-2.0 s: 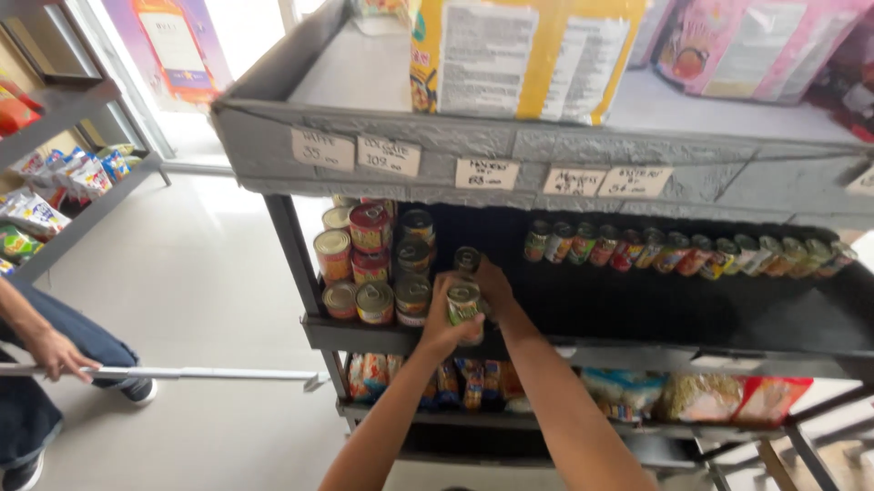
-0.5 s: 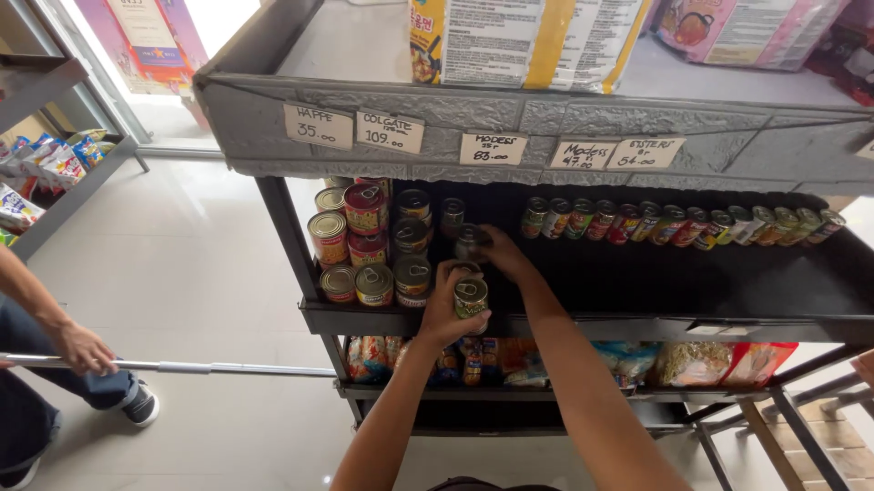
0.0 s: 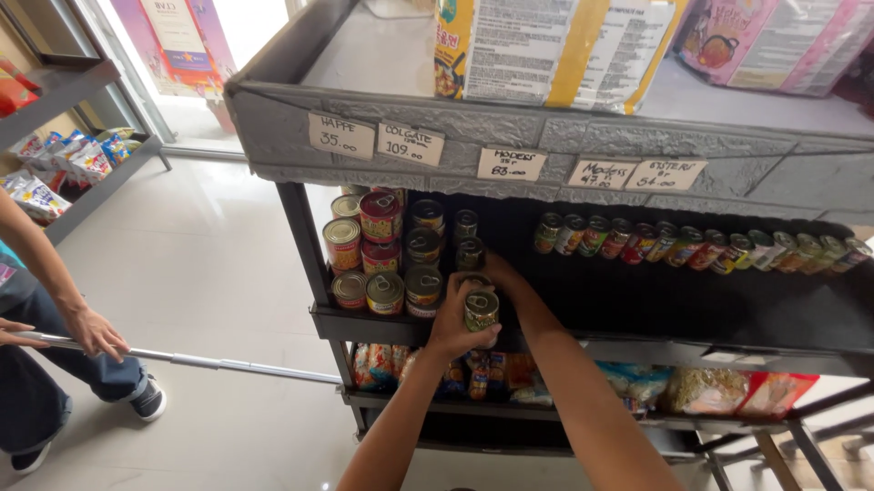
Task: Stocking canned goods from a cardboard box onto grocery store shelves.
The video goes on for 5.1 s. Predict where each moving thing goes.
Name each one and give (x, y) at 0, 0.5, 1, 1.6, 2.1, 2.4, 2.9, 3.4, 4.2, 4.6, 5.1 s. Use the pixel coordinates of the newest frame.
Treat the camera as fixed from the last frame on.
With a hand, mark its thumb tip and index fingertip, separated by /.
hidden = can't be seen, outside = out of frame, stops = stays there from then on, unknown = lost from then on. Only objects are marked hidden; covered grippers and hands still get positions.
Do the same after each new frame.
small green Mega can: (481, 312) (484, 314) (476, 317) (480, 318) (480, 321) (482, 346) (460, 352) (487, 298) (469, 299) hidden hidden
small green pull-tab can: (472, 284) (474, 287) (471, 288) (477, 293) (474, 290) (491, 287) (451, 284) (454, 284) stops
small green pull-tab can: (548, 232) (548, 232) (551, 230) (468, 257) (456, 261) stops
left hand: (498, 326)/(488, 285) (499, 327)/(489, 286) (493, 326)/(484, 292) (496, 332)/(489, 295) (496, 334)/(493, 293) (501, 360)/(495, 322) (481, 362)/(464, 329) (493, 312)/(479, 271) (458, 290)/(455, 282) (491, 309)/(475, 266) (489, 310)/(479, 282)
right hand: (460, 273)/(463, 248) (448, 249)/(456, 233) (541, 241)/(562, 220) (461, 268)/(473, 259) (472, 320)/(477, 274) (482, 305)/(488, 272) (463, 300)/(469, 286) (483, 311)/(488, 285) (467, 307)/(479, 282) (479, 237)/(488, 223) (472, 178)/(478, 179)

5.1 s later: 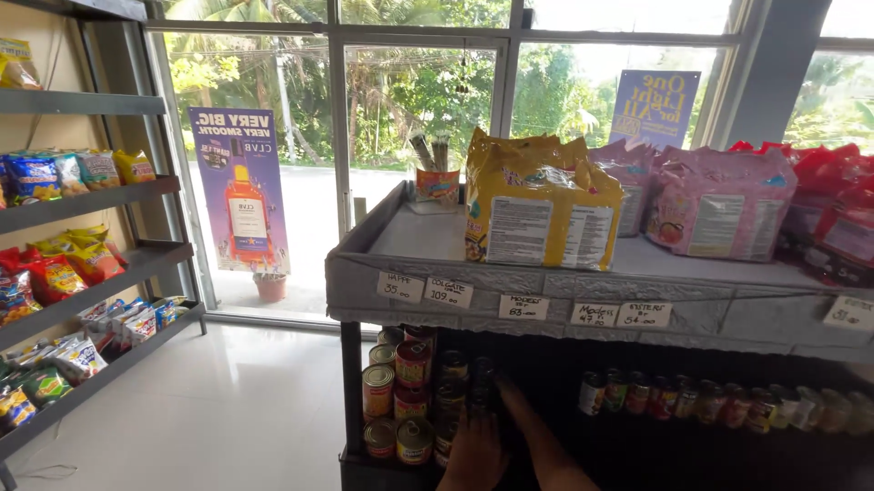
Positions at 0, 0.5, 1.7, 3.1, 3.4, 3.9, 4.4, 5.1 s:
left hand: (508, 439)/(497, 408) (516, 443)/(500, 405) outside/(560, 486) outside outside outside outside outside
right hand: (487, 305)/(493, 307) (490, 317)/(486, 327) outside/(562, 474) outside outside outside outside outside

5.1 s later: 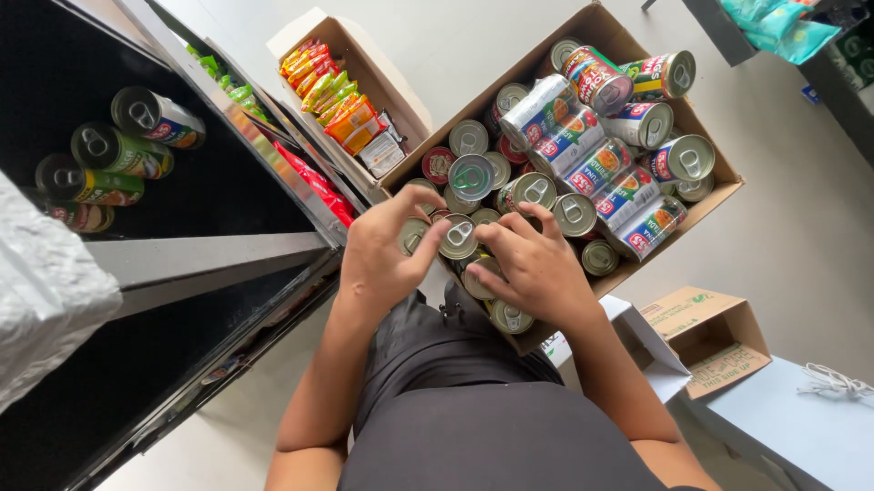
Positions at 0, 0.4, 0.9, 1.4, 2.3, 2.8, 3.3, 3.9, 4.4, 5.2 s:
light green Mega can: (414, 237) (417, 266) (420, 304) (412, 347) (271, 422) outside outside outside outside outside
green Fresca can with yellow rim: (457, 237) (468, 237) (470, 290) (523, 355) (330, 379) outside outside outside outside outside
left hand: (452, 223)/(439, 198) (478, 269)/(461, 214) (451, 314)/(454, 269) (401, 293)/(432, 323) (193, 469)/(201, 426) outside outside outside outside outside
right hand: (468, 274)/(477, 236) (498, 247)/(488, 231) (457, 354)/(479, 283) (538, 397)/(544, 338) (294, 412)/(278, 405) outside outside outside outside outside

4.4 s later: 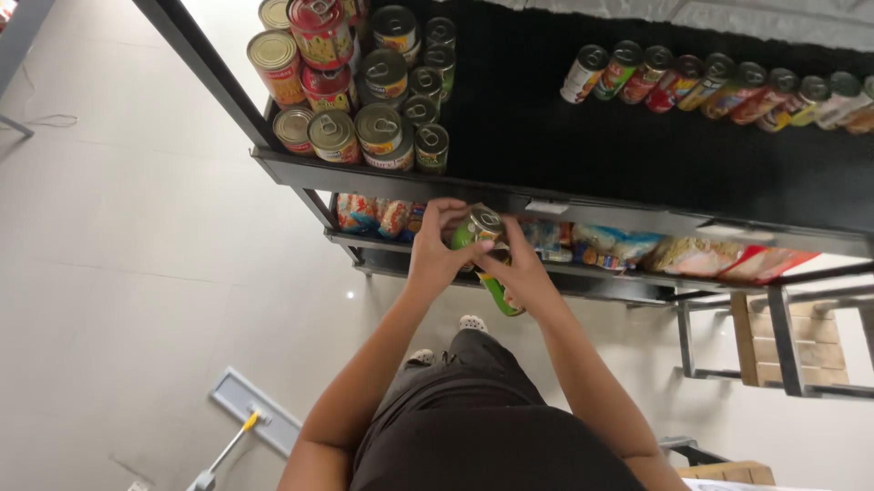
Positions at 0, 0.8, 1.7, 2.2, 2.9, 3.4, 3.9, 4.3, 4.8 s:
light green Mega can: (475, 229) (490, 104) (482, 24) outside stops
green Fresca can with yellow rim: (501, 289) (515, 145) (491, 100) (496, 92) (492, 52) (495, 30) stops
left hand: (489, 245)/(459, 206) (481, 152)/(470, 132) (487, 152)/(481, 130) (491, 147)/(481, 130) (496, 142)/(488, 124) (521, 198)/(520, 190) (665, 412)/(682, 409) outside outside
right hand: (475, 256)/(488, 216) (478, 109)/(509, 69) (472, 66)/(484, 88) (486, 76)/(491, 70) (481, 67)/(520, 41) (544, 245)/(541, 236) (693, 415)/(701, 398) outside outside

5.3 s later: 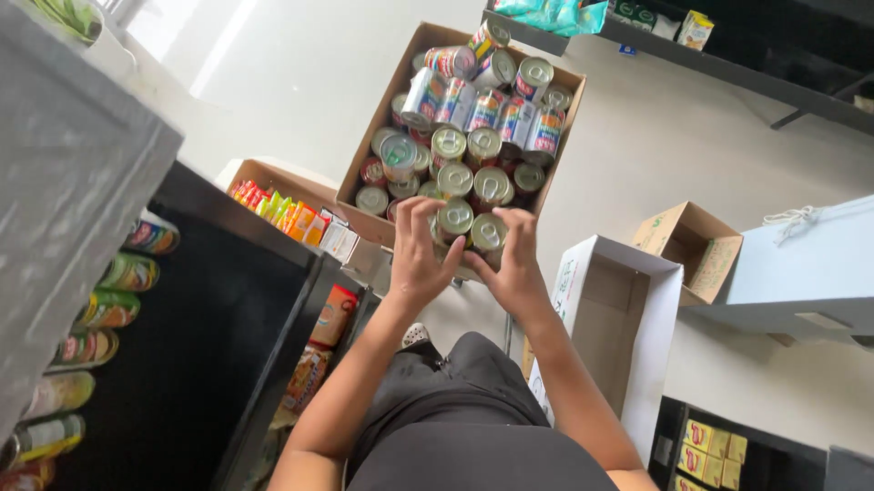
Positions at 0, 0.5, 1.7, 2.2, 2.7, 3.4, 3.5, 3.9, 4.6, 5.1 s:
dark green Young's Town can with yellow stripe: (489, 236) (537, 198) (562, 176) (458, 264) (374, 487) outside outside outside outside outside
dark green Young's Town can with yellow stripe: (453, 221) (457, 207) (429, 240) (403, 427) outside outside outside outside outside outside
light green pull-tab can: (453, 181) (453, 181) (440, 161) (361, 380) outside outside outside outside outside outside
red pull-tab can: (490, 188) (490, 188) (514, 134) (393, 296) outside outside outside outside outside outside
left hand: (459, 239)/(439, 203) (486, 179)/(453, 138) (450, 140)/(419, 134) (341, 404)/(330, 401) outside outside outside outside outside outside
right hand: (466, 254)/(498, 210) (554, 151)/(546, 126) (540, 111)/(517, 92) (409, 295)/(373, 277) outside outside outside outside outside outside

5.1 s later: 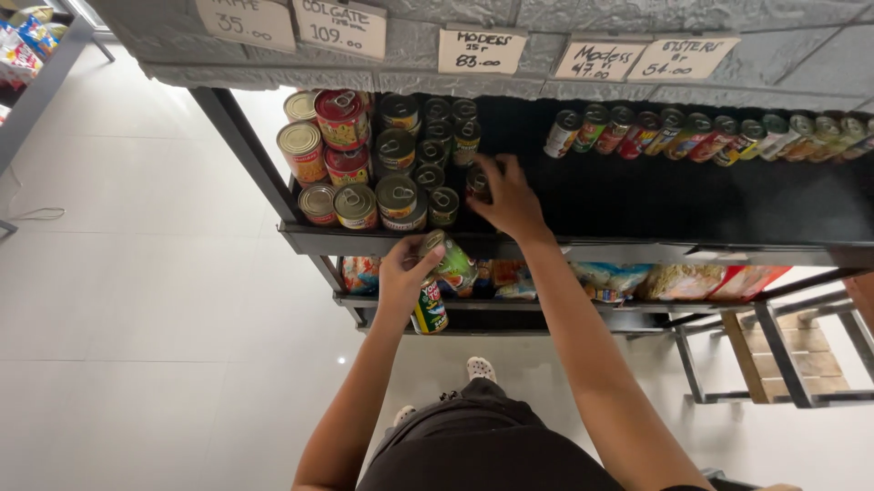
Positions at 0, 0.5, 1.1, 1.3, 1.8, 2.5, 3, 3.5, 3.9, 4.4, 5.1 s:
dark green Young's Town can with yellow stripe: (514, 222) (518, 222) (514, 221) (519, 221) (502, 206) (512, 213) (512, 213) (512, 213) (500, 199) (487, 172) hidden
dark green Young's Town can with yellow stripe: (429, 307) (437, 285) hidden hidden hidden (463, 245) (573, 215) (566, 217) (553, 205) (490, 203) hidden
light green pull-tab can: (449, 262) (459, 240) (489, 187) (483, 195) (480, 194) (478, 197) (481, 204) (467, 144) stops
red pull-tab can: (481, 183) (534, 189) hidden hidden hidden (559, 192) (559, 192) (559, 192) (559, 192) (559, 192) (543, 185)
left hand: (438, 249)/(431, 240) (439, 225)/(430, 219) (502, 192)/(477, 186) (491, 197)/(468, 189) (482, 205)/(466, 189) (419, 187)/(444, 193) (477, 217)/(483, 176) (480, 152)/(481, 131) (499, 202)/(504, 186) (474, 180)/(486, 164) (491, 203)/(486, 176)
right hand: (470, 199)/(477, 158) (528, 185)/(529, 167) (515, 184)/(518, 172) (525, 183)/(529, 168) (504, 171)/(515, 162) (489, 232)/(490, 204) (590, 221)/(573, 201) (577, 219)/(578, 195) (566, 203)/(575, 180) (479, 221)/(500, 188) (528, 199)/(559, 175)

